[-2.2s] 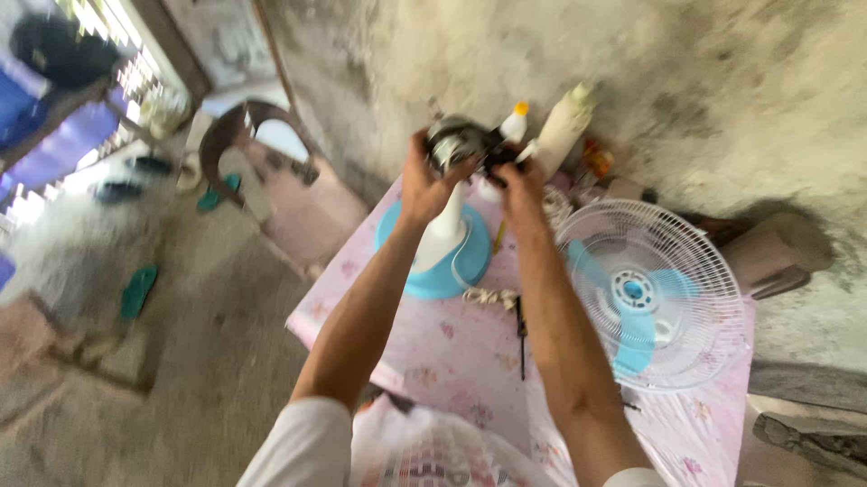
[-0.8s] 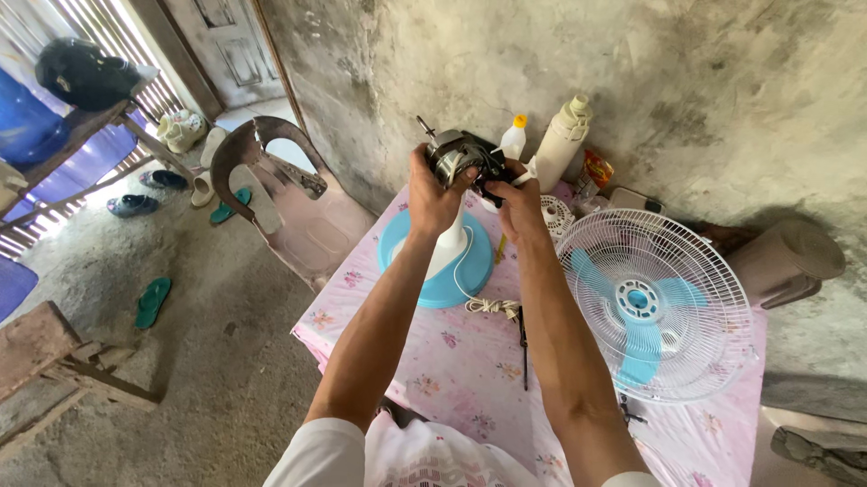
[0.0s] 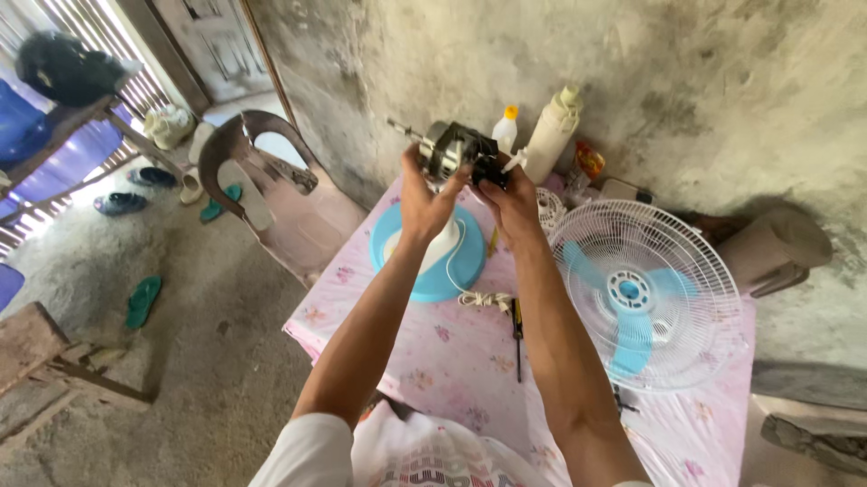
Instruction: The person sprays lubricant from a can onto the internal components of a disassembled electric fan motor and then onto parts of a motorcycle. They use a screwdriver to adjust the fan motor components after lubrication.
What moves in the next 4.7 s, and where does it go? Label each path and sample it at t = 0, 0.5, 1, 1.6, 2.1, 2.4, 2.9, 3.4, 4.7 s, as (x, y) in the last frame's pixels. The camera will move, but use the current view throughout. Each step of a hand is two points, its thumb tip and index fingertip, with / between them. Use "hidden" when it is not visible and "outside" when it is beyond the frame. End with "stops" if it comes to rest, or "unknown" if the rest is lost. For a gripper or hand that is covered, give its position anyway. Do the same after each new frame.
desk fan body with exposed motor and blue base: (446, 216) (445, 216) (443, 213) (456, 218) stops
left hand: (466, 166)/(425, 144) (454, 173)/(434, 155) (451, 171)/(431, 157) (464, 179)/(434, 161) (421, 154)/(421, 149) (419, 156)/(421, 151) (420, 139)/(416, 162) (412, 146)/(410, 153) (417, 125)/(405, 165)
right hand: (481, 182)/(489, 149) (494, 168)/(503, 148) (505, 171)/(503, 145) (522, 178)/(536, 154) (520, 177)/(527, 155) (515, 176)/(525, 156) (513, 175)/(522, 155) (520, 167)/(521, 153) (517, 168)/(519, 155)

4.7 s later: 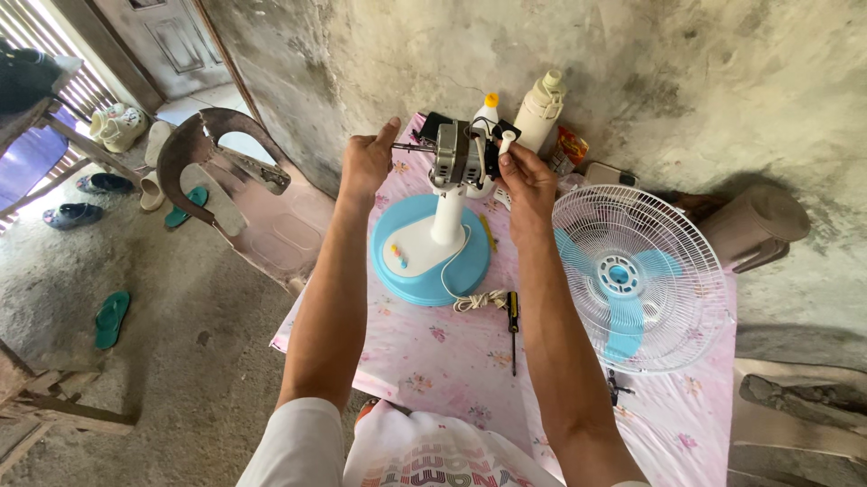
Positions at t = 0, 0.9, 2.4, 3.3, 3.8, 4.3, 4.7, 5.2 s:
left hand: (395, 117)/(385, 160) (390, 120)/(389, 158) (394, 139)/(388, 142) (396, 152)/(394, 151) (397, 171)/(395, 172) (400, 168)/(399, 185) (415, 181)/(406, 183) (402, 169)/(397, 169)
right hand: (503, 158)/(504, 143) (501, 156)/(501, 141) (504, 155)/(506, 141) (502, 145)/(506, 131) (500, 136)/(503, 123) (497, 129)/(495, 120) stops

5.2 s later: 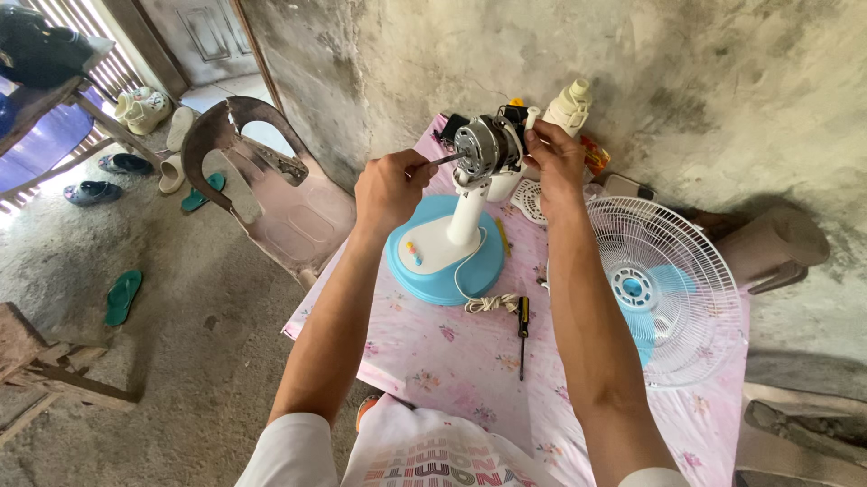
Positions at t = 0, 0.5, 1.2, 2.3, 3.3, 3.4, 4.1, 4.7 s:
left hand: (433, 165)/(427, 165) (430, 164)/(427, 160) (426, 158)/(426, 155) (431, 171)/(431, 169) (485, 176)/(455, 133) (478, 160)/(464, 129) (457, 129)/(482, 135) (456, 130)/(483, 134)
right hand: (528, 133)/(528, 124) (548, 135)/(542, 129) (531, 158)/(530, 143) (533, 138)/(524, 130) (533, 158)/(541, 145) (523, 162)/(539, 149) (480, 195)/(506, 174) (481, 199)/(506, 181)

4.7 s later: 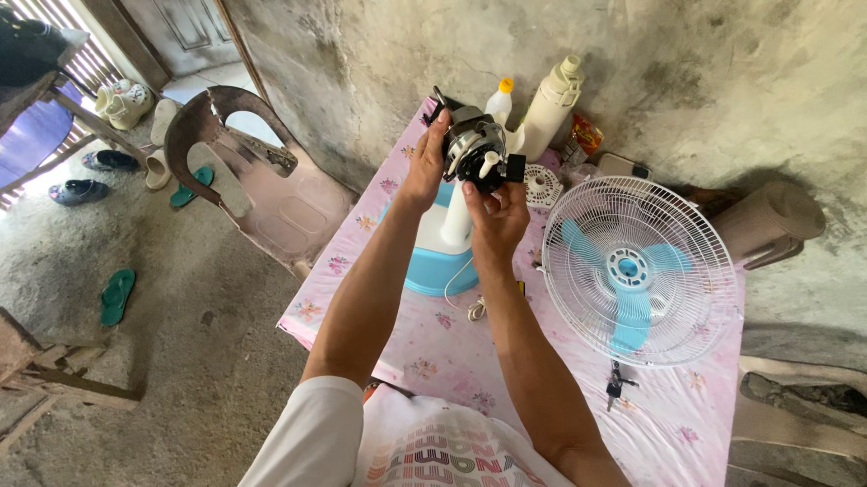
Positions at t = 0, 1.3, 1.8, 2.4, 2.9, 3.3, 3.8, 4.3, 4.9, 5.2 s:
desk fan body with exposed motor and blue base: (457, 211) (462, 210) (453, 210) (449, 189) (448, 191) (444, 191) (433, 177) (439, 180) (436, 199) (432, 197)
left hand: (439, 118)/(468, 121) (428, 115)/(462, 118) (429, 107)/(459, 113) (425, 78)/(442, 76) (456, 144)/(434, 85) (461, 157)/(430, 90) (488, 149)/(420, 106) (493, 148)/(422, 107) (471, 164)/(413, 105) (476, 164)/(414, 105)
right hand: (468, 189)/(493, 169) (446, 188)/(478, 177) (445, 173)/(476, 160) (440, 138)/(474, 125) (444, 135)/(472, 119) (465, 178)/(480, 141) (432, 176)/(436, 153) (427, 179)/(436, 157) (443, 197)/(454, 175) (473, 175)/(481, 144)

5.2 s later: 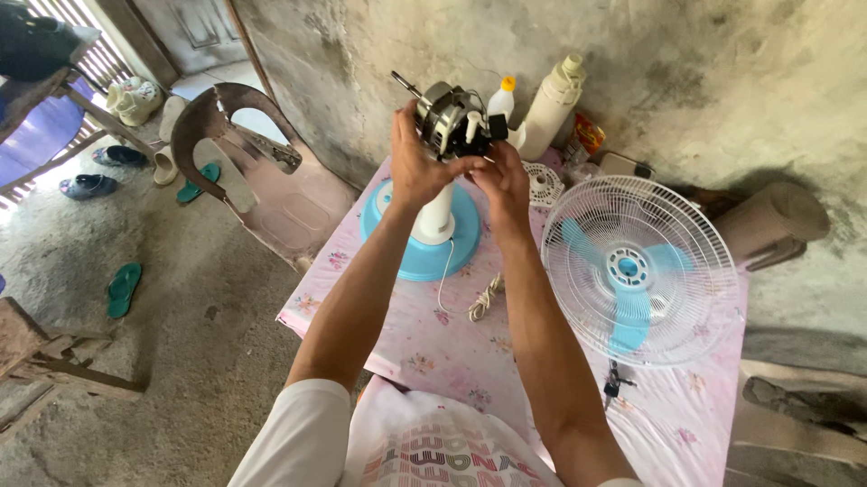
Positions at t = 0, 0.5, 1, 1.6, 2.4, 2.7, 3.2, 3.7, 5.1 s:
screwdriver with black and yellow handle: (516, 355) (516, 355) (516, 355) (516, 355) (516, 355) (516, 355) (516, 355) (512, 327) (509, 204)
left hand: (481, 162)/(420, 101) (452, 173)/(419, 104) (442, 162)/(435, 150) (448, 166)/(447, 155) (449, 158)/(432, 150) (450, 161)/(402, 107) (446, 152)/(426, 92) (444, 156)/(419, 95) (443, 162)/(438, 152)
right hand: (478, 172)/(486, 141) (493, 153)/(497, 135) (477, 162)/(486, 141) (471, 163)/(483, 143) (467, 164)/(480, 144) (474, 164)/(486, 144) (512, 237)/(519, 231) (508, 278)/(514, 275) (527, 212)/(523, 202)

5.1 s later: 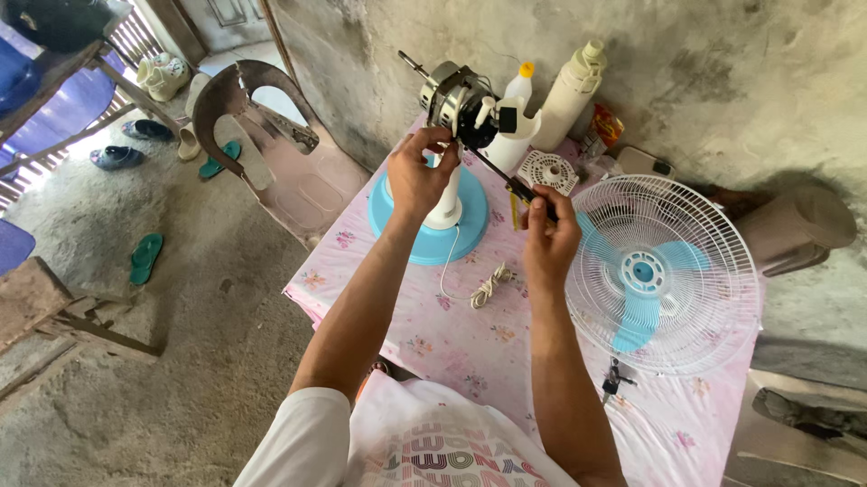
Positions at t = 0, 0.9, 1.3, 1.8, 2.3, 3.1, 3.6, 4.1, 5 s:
desk fan body with exposed motor and blue base: (443, 179) (440, 178) (439, 177) (439, 175) (440, 172) (442, 171) (432, 165) stops
screwdriver with black and yellow handle: hidden hidden (416, 166) (406, 154) (330, 170) (390, 157) (412, 151) (452, 164) (429, 152)
left hand: (453, 146)/(448, 135) (453, 146)/(445, 136) (452, 144)/(446, 136) (434, 133)/(436, 127) (452, 76)/(408, 57) (465, 77)/(449, 76) (459, 154)/(450, 140) (478, 151)/(469, 130) (482, 148)/(471, 124)
right hand: (536, 199)/(533, 190) (528, 200)/(529, 189) (527, 202)/(528, 191) (512, 201)/(525, 189) (519, 193)/(516, 193) (536, 183)/(537, 173) (537, 181)/(539, 169) (541, 172)/(540, 160) (544, 166)/(542, 156)

